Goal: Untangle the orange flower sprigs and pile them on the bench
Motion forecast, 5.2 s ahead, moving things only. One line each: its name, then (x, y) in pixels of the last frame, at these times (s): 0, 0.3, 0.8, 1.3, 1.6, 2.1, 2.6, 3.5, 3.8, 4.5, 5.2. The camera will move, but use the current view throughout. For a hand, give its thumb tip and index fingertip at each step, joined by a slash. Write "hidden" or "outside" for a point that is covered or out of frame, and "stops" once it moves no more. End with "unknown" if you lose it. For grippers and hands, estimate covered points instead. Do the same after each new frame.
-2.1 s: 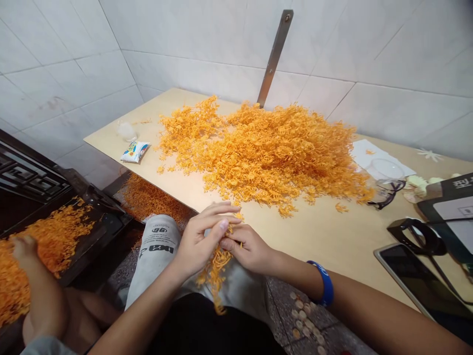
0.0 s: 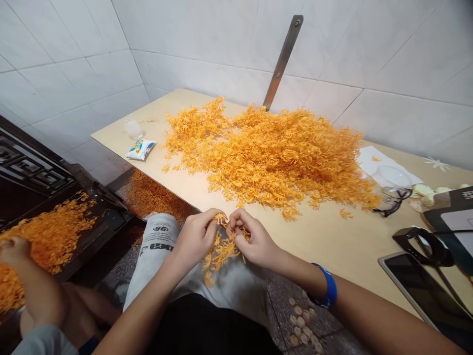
tangled orange flower sprig bunch: (223, 248) (228, 256) (226, 254) (214, 233) (211, 240) (221, 257) (226, 261) (227, 235) (228, 227) (228, 234) (234, 234)
left hand: (217, 219)/(226, 224) (223, 217)/(216, 233) (224, 219)/(213, 235) (172, 186)/(176, 209) (192, 191)/(193, 217) (226, 208)/(218, 228) (167, 179)/(167, 197) (269, 149)/(273, 151) (201, 185)/(226, 193) (217, 215)/(224, 214) (225, 227)/(223, 211)
right hand: (234, 236)/(233, 231) (229, 232)/(227, 228) (224, 230)/(243, 242) (233, 223)/(245, 238) (224, 233)/(216, 226) (215, 244)/(233, 253) (219, 246)/(239, 253) (231, 230)/(230, 235) (235, 221)/(232, 227) (226, 227)/(227, 233) (229, 221)/(233, 239)

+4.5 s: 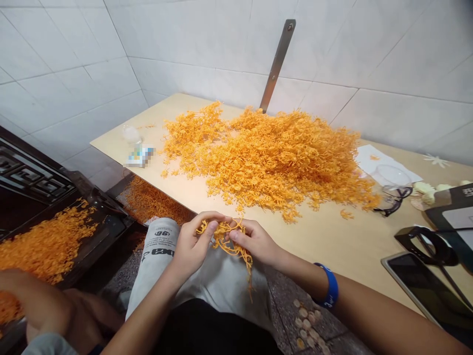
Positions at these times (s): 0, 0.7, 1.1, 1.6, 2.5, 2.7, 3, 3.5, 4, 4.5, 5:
tangled orange flower sprig bunch: (228, 240) (234, 240) (231, 246) (229, 248) (230, 250) (230, 251) (237, 238) (237, 228) (234, 231) (238, 233) (236, 228)
left hand: (217, 221)/(224, 219) (225, 233)/(222, 216) (211, 217)/(215, 227) (174, 189)/(175, 202) (154, 181)/(157, 197) (209, 175)/(210, 179) (283, 167)/(278, 142) (231, 215)/(232, 209) (223, 212)/(219, 225) (225, 212)/(226, 223) (221, 210)/(226, 218)
right hand: (226, 233)/(227, 239) (229, 226)/(233, 245) (224, 235)/(240, 253) (227, 241)/(238, 256) (231, 237)/(240, 250) (229, 236)/(236, 249) (238, 222)/(239, 236) (239, 216)/(234, 227) (233, 215)/(237, 230) (233, 219)/(239, 234) (234, 214)/(240, 228)

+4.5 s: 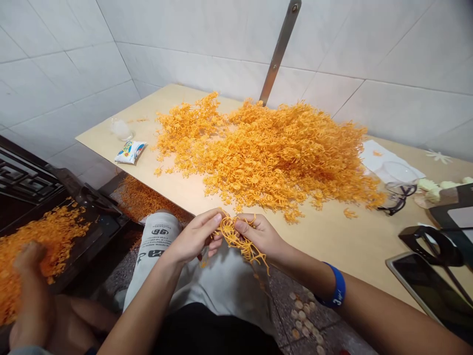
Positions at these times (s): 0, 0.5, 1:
left hand: (224, 215)/(225, 226) (219, 213)/(224, 220) (189, 254)/(190, 256)

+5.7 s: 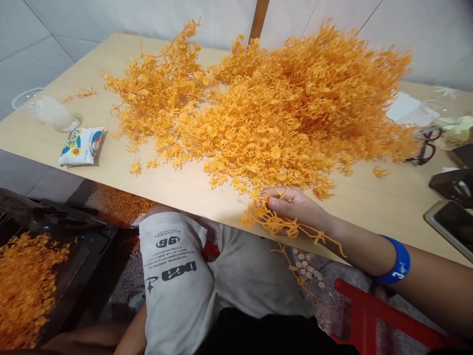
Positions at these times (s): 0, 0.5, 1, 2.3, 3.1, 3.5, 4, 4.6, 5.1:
tangled orange flower sprig bunch: (275, 221) (274, 226) (284, 233) (279, 225) (283, 232) (281, 233) (282, 232) (273, 231) (283, 246)
right hand: (264, 202)/(267, 216) (268, 209)/(264, 219) (278, 214)/(269, 222) (276, 206)/(272, 218) (292, 214)/(268, 221) (278, 216)/(264, 225) (277, 215)/(267, 229) (270, 220)/(247, 208) (280, 237)/(258, 241)

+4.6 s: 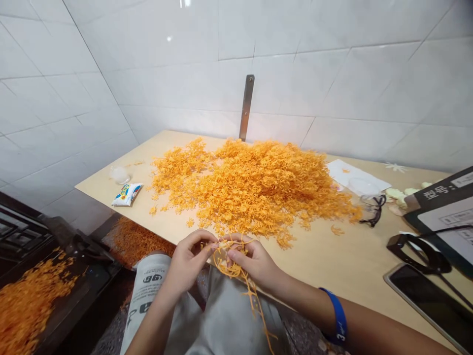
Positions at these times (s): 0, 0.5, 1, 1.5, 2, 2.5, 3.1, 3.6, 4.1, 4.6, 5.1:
tangled orange flower sprig bunch: (231, 262) (236, 275) (239, 280) (240, 293) (234, 265) (236, 265) (232, 268) (233, 275) (233, 274) (236, 270) (237, 281)
left hand: (218, 243)/(219, 245) (228, 243)/(227, 249) (230, 245)/(229, 257) (154, 202)/(161, 211) (197, 210)/(201, 207) (228, 266)/(226, 246) (217, 256)/(215, 261) (225, 253)/(230, 243) (225, 249)/(235, 254) (229, 239)/(229, 253) (165, 214)/(169, 233)
right hand: (226, 251)/(220, 245) (226, 261)/(221, 270) (218, 275)/(228, 278) (220, 278)/(238, 285) (230, 251)/(226, 251) (230, 249)/(228, 252) (220, 280)/(222, 264) (227, 264)/(241, 277) (225, 268)/(243, 280) (229, 259)/(245, 273) (230, 263)/(248, 277)

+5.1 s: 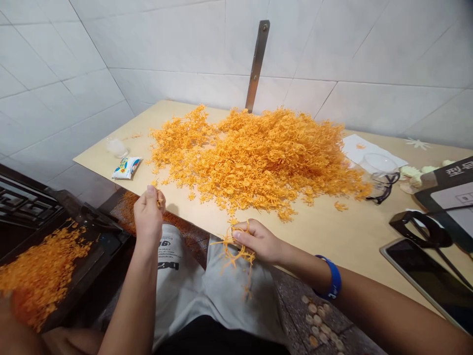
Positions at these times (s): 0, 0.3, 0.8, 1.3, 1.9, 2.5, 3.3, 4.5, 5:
tangled orange flower sprig bunch: (237, 248) (233, 237) (239, 229) (238, 229) (238, 229) (231, 223) (228, 225) (222, 236) (222, 233)
left hand: (165, 185)/(170, 204) (198, 188)/(200, 179) (197, 189)/(201, 185) (234, 238)/(229, 240) (178, 200)/(181, 207) (206, 216)/(210, 207) (221, 232)/(216, 227) (219, 225)/(228, 216) (222, 228)/(232, 220)
right hand: (231, 232)/(247, 245) (232, 220)/(234, 233) (236, 215)/(232, 219) (239, 216)/(234, 217) (236, 220)/(234, 222) (237, 218)/(228, 213) (221, 235)/(223, 225) (221, 233)/(213, 234) (218, 235)/(226, 249)

